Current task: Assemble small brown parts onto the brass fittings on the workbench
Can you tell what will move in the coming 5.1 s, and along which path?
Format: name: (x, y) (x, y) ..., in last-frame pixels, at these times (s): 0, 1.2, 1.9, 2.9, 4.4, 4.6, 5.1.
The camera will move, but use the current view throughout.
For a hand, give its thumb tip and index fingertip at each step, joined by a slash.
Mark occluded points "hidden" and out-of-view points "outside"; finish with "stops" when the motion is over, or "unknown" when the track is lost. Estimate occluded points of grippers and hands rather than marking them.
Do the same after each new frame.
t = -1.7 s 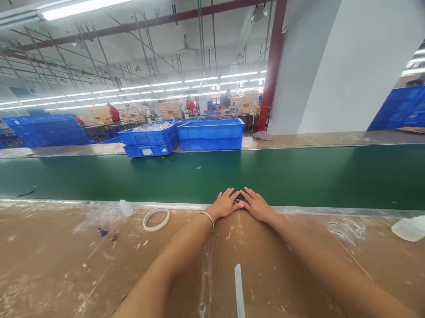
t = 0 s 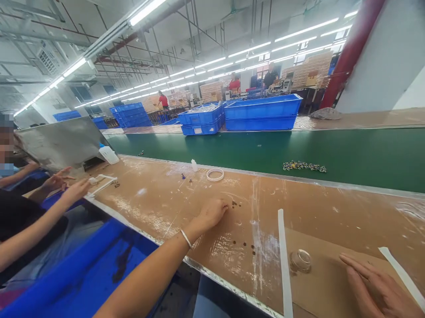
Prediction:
left hand: (226, 207)/(227, 212) (235, 205)/(236, 208) (233, 258)/(241, 253) (240, 260)/(248, 254) (235, 240)/(239, 237) (236, 240)/(242, 238) (233, 248)/(240, 244)
right hand: (346, 274)/(338, 257) (355, 270)/(343, 258) stops

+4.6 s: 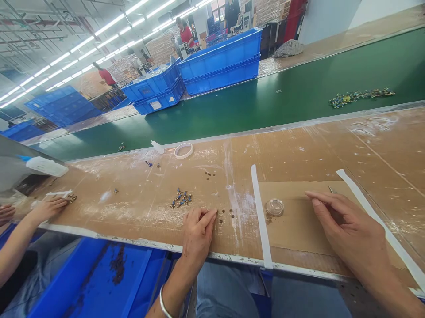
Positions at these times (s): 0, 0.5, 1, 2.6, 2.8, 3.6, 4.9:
small brass fitting: hidden hidden hidden hidden (169, 207) (250, 205) (251, 195)
left hand: (212, 215)/(218, 210) (211, 223)/(216, 217) (212, 223)/(218, 216) (161, 211)/(169, 211) (169, 210)/(172, 207) (251, 208)/(245, 203) (251, 199)/(246, 197)

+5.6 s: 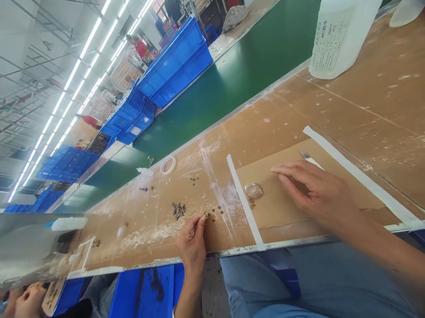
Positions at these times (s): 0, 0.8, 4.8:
small brass fitting: (205, 216) (207, 213) (232, 138)
left hand: (203, 217)/(204, 216) (206, 215)/(207, 214) (188, 141)/(191, 140)

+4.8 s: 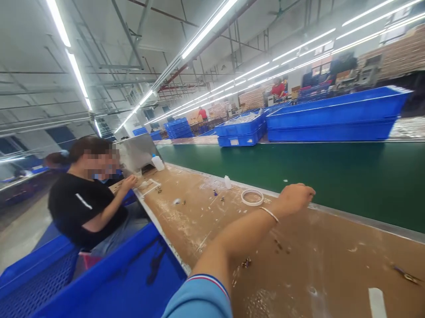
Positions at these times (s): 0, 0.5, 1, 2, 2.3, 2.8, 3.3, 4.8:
left hand: (309, 197)/(311, 197) (259, 261)/(259, 264) outside outside outside outside outside outside

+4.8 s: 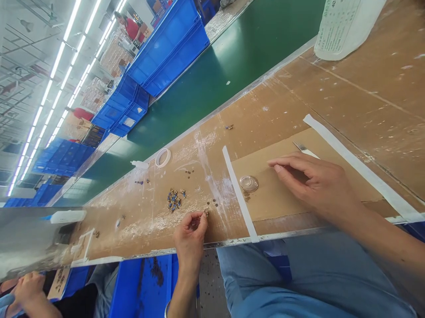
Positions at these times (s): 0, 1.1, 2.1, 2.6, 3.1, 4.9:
small brass fitting: (206, 213) (221, 142) (224, 138) stops
small brown disc: hidden hidden (189, 173) (211, 210) (210, 210) (213, 211)
left hand: (206, 214)/(207, 217) (221, 141)/(220, 142) (184, 174)/(188, 177) (205, 213)/(209, 218) (201, 217)/(207, 215) (199, 217)/(200, 224)
right hand: (280, 167)/(269, 166) (278, 164)/(268, 164) (276, 170)/(268, 168) (276, 170)/(268, 169) (275, 172)/(268, 170) (272, 178)/(267, 174)

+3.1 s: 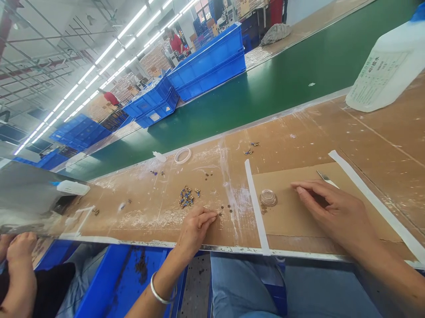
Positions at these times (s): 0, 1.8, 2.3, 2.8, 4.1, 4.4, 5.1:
small brass fitting: hidden hidden hidden (186, 188) (257, 188) (266, 187) (268, 186)
left hand: (214, 217)/(220, 217) (212, 216)/(211, 223) (179, 197)/(179, 200) (186, 191)/(188, 187) (259, 188)/(256, 190) (264, 188)/(263, 190) (267, 189)/(265, 192)

